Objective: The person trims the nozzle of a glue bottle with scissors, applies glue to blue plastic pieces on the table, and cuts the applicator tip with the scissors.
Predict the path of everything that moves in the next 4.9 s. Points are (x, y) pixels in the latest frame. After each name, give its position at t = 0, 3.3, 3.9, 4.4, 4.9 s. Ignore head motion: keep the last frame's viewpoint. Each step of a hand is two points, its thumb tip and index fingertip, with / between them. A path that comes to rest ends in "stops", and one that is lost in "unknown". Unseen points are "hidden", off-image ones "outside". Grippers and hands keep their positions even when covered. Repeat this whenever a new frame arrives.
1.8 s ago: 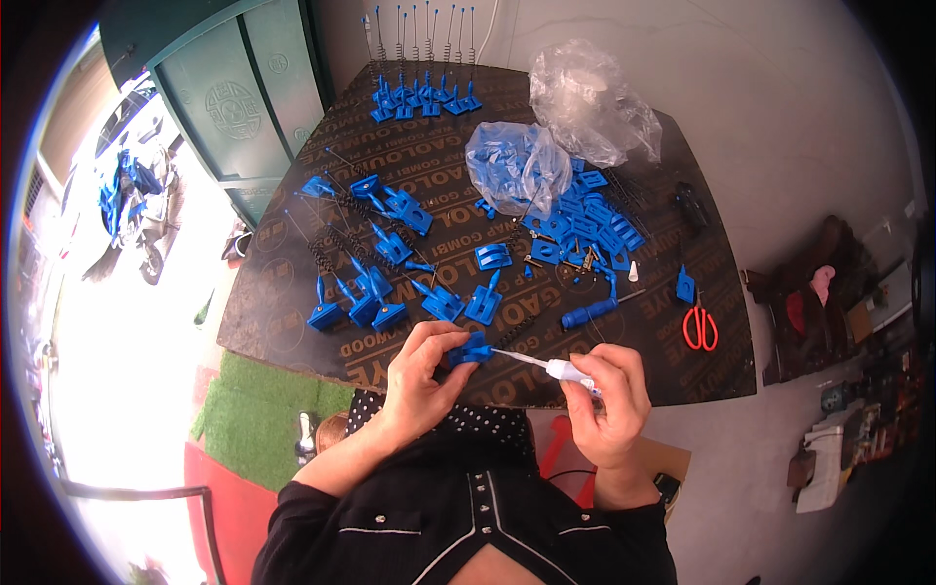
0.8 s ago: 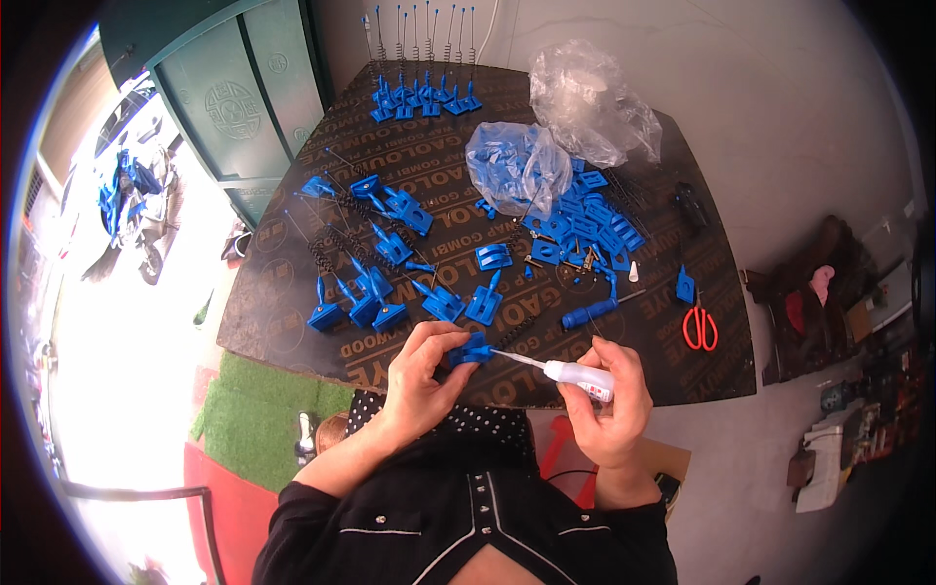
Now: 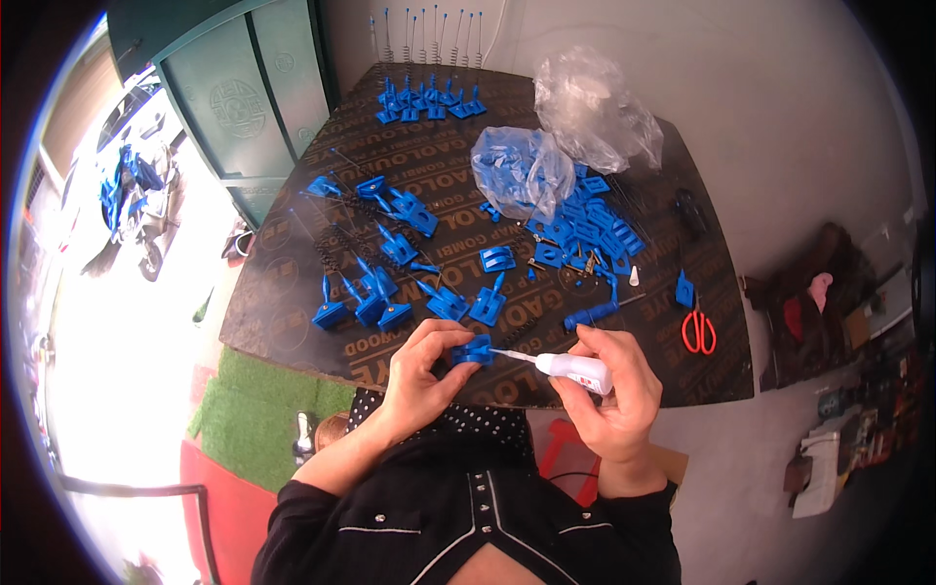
white glue bottle: (575, 370) (565, 356) (563, 361) (572, 351) (583, 333)
thin glue applicator tip: (512, 354) (500, 347) (497, 350) (501, 349) (518, 335)
right hand: (558, 377)/(580, 338) (545, 356)/(559, 329) (536, 368)/(556, 333) (552, 356)/(571, 327) (596, 329)/(581, 318)

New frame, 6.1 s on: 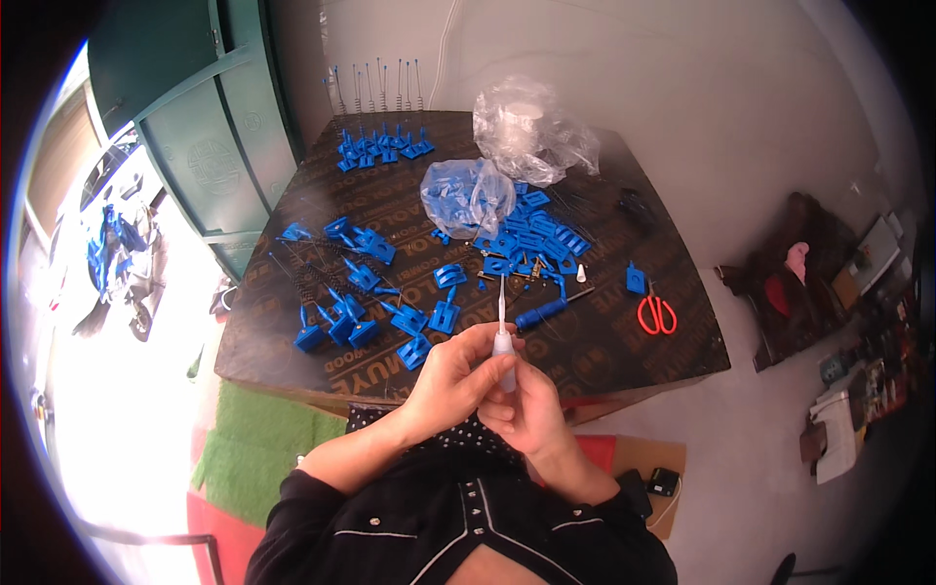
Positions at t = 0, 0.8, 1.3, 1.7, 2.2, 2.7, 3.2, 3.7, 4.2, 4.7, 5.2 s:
white glue bottle: (505, 360) (510, 390) (484, 398) (491, 409) (483, 409) hidden hidden hidden hidden hidden (506, 422)
red-handled scissors: (654, 307) (654, 307) (654, 307) (648, 306) (641, 311) (607, 375) (590, 393) (572, 410) (597, 421) (590, 422) (598, 404)
thin glue applicator tip: (502, 301) (516, 329) (507, 342) (524, 347) (523, 346) hidden hidden hidden (544, 394) (544, 399) (549, 390)
left hand: (511, 360)/(511, 330) (514, 356)/(529, 351) (500, 368)/(513, 364) (512, 371)/(530, 353) (511, 361)/(533, 368) (522, 388)/(538, 386) (530, 396)/(545, 394) (529, 407)/(543, 398) (530, 399)/(540, 385) (531, 404)/(542, 386) (508, 413)/(536, 379)
right hand: (520, 350)/(496, 366) (510, 366)/(497, 405) (632, 331)/(627, 321) (654, 304)/(660, 297) (632, 305)/(628, 294) (599, 372)/(595, 333) (580, 398)/(574, 362) (551, 424)/(559, 383) (561, 402)/(569, 400) (559, 401)/(563, 401) (565, 390)/(572, 390)

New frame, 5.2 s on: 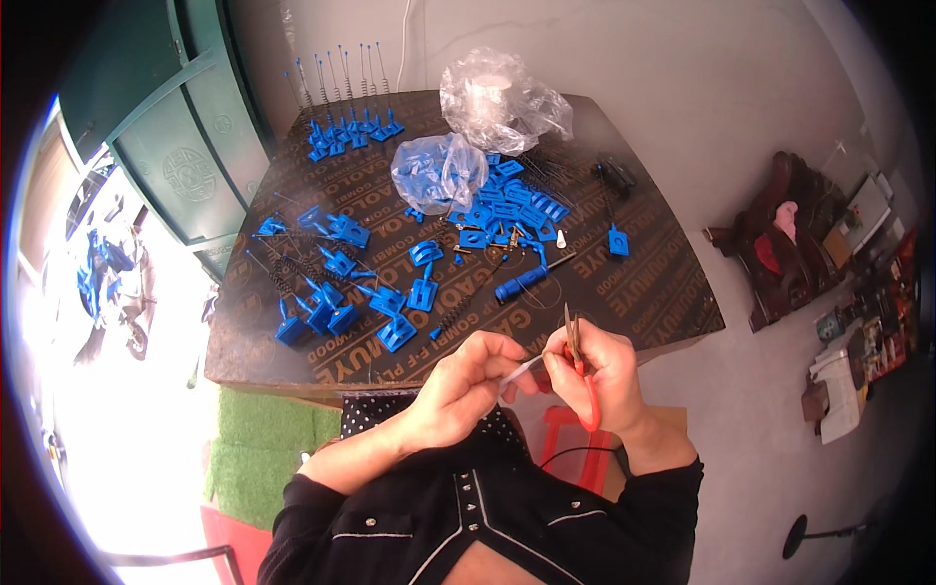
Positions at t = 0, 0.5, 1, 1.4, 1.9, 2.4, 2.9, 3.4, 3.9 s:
white glue bottle: (491, 398) (490, 406) (454, 481) (445, 449) (449, 314) (452, 312) (446, 322) (438, 327) (442, 318)
red-handled scissors: (582, 371) (582, 344) (601, 300) (594, 290) (592, 284) (589, 271) stops
thin glue applicator tip: (532, 361) (530, 344) (491, 434) (474, 393) (475, 264) (472, 290) (469, 296) (473, 288) (479, 270)
left hand: (493, 388)/(518, 351) (503, 378)/(521, 329) (465, 457)/(494, 455) (457, 435)/(476, 434) (470, 326)/(465, 304) (459, 320)/(456, 294) (466, 323)/(460, 332) (461, 319)/(458, 336) (459, 316)/(457, 333)
right hand: (548, 359)/(556, 359) (547, 335)/(559, 314) (603, 297)/(614, 298) (593, 294)/(610, 295) (558, 276)/(564, 279) (470, 271)/(480, 290) (463, 270)/(487, 294) (472, 266)/(484, 292) (472, 288)/(476, 290)

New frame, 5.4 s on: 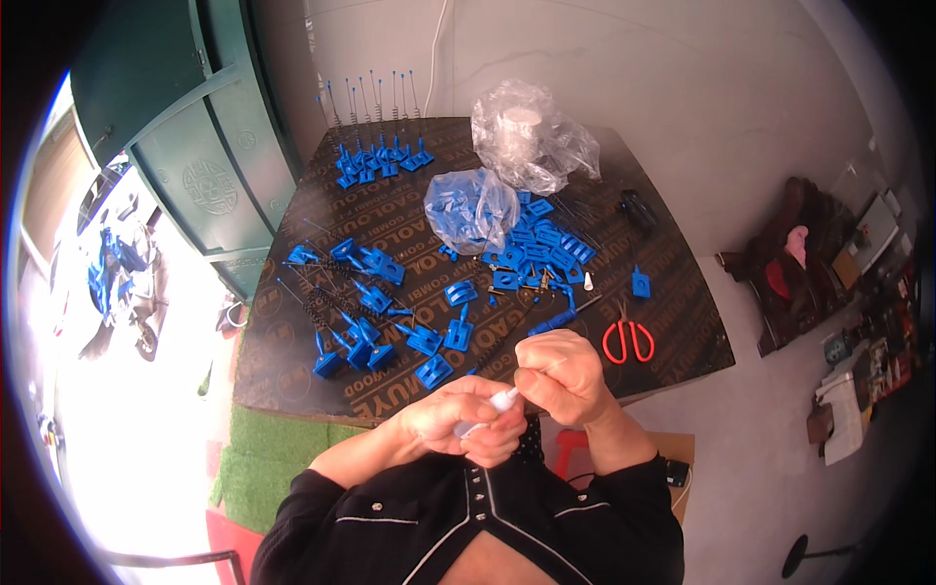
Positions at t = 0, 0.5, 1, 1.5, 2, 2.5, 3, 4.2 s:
white glue bottle: (483, 415) (479, 450) (466, 410) (494, 392) (496, 380) (493, 374) (494, 375) (505, 391)
thin glue applicator tip: (522, 386) (718, 332) (601, 338) (557, 338) (564, 336) stops
thin metal wire: hidden hidden hidden hidden hidden (575, 350) (546, 343) (532, 377)
left hand: (493, 410)/(486, 429) (486, 445)/(472, 461) (470, 417)/(470, 428) (510, 407)/(520, 401) (514, 392)/(523, 384) (510, 386)/(518, 376) (513, 385)/(520, 373) (515, 402)/(533, 397)
right hand: (515, 376)/(537, 380) (606, 349)/(616, 373) (570, 330)/(580, 344) (553, 343)/(570, 354) (564, 347)/(578, 356) (570, 352)/(584, 355) (558, 350)/(557, 339) (540, 380)/(542, 377)

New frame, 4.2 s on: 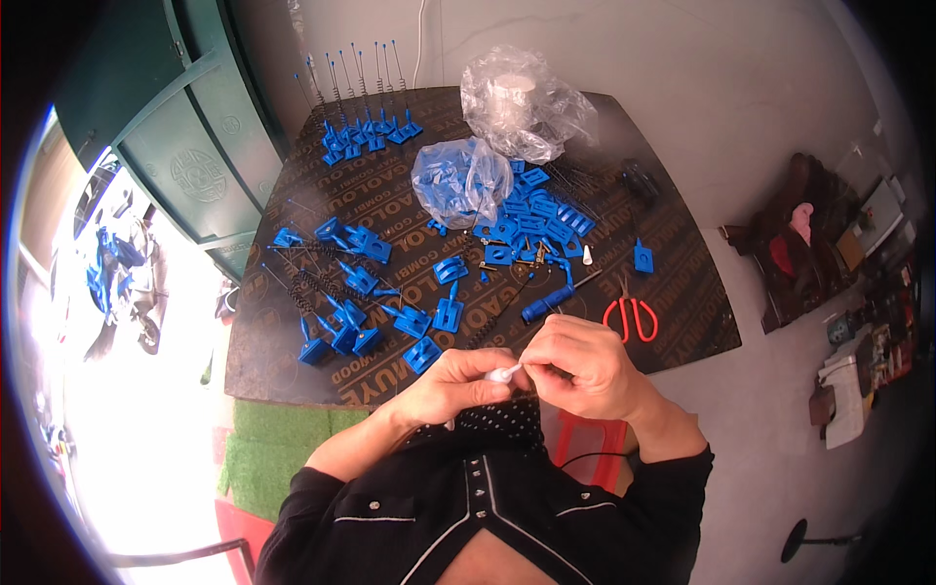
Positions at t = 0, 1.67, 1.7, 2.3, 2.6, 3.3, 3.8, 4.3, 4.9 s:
thin glue applicator tip: (557, 313) (557, 313) (557, 313) (557, 313) (563, 313) (534, 358) (529, 362) (531, 365) (529, 370)
thin metal wire: (524, 364) (526, 364) (526, 365) (569, 316) hidden hidden hidden hidden hidden
left hand: (507, 389)/(526, 384) (509, 390)/(525, 377) (510, 391)/(525, 378) (495, 393)/(511, 382) (493, 391)/(508, 380) (503, 391)/(517, 375) (505, 393)/(521, 380) (505, 396)/(523, 385) (503, 396)/(522, 392)
right hand: (533, 367)/(534, 365) (529, 367)/(533, 364) (529, 368)/(533, 365) (571, 317)/(579, 316) (565, 320)/(577, 318) (544, 349)/(547, 347) (538, 349)/(541, 348) (537, 353)/(538, 351) (536, 356)/(539, 356)

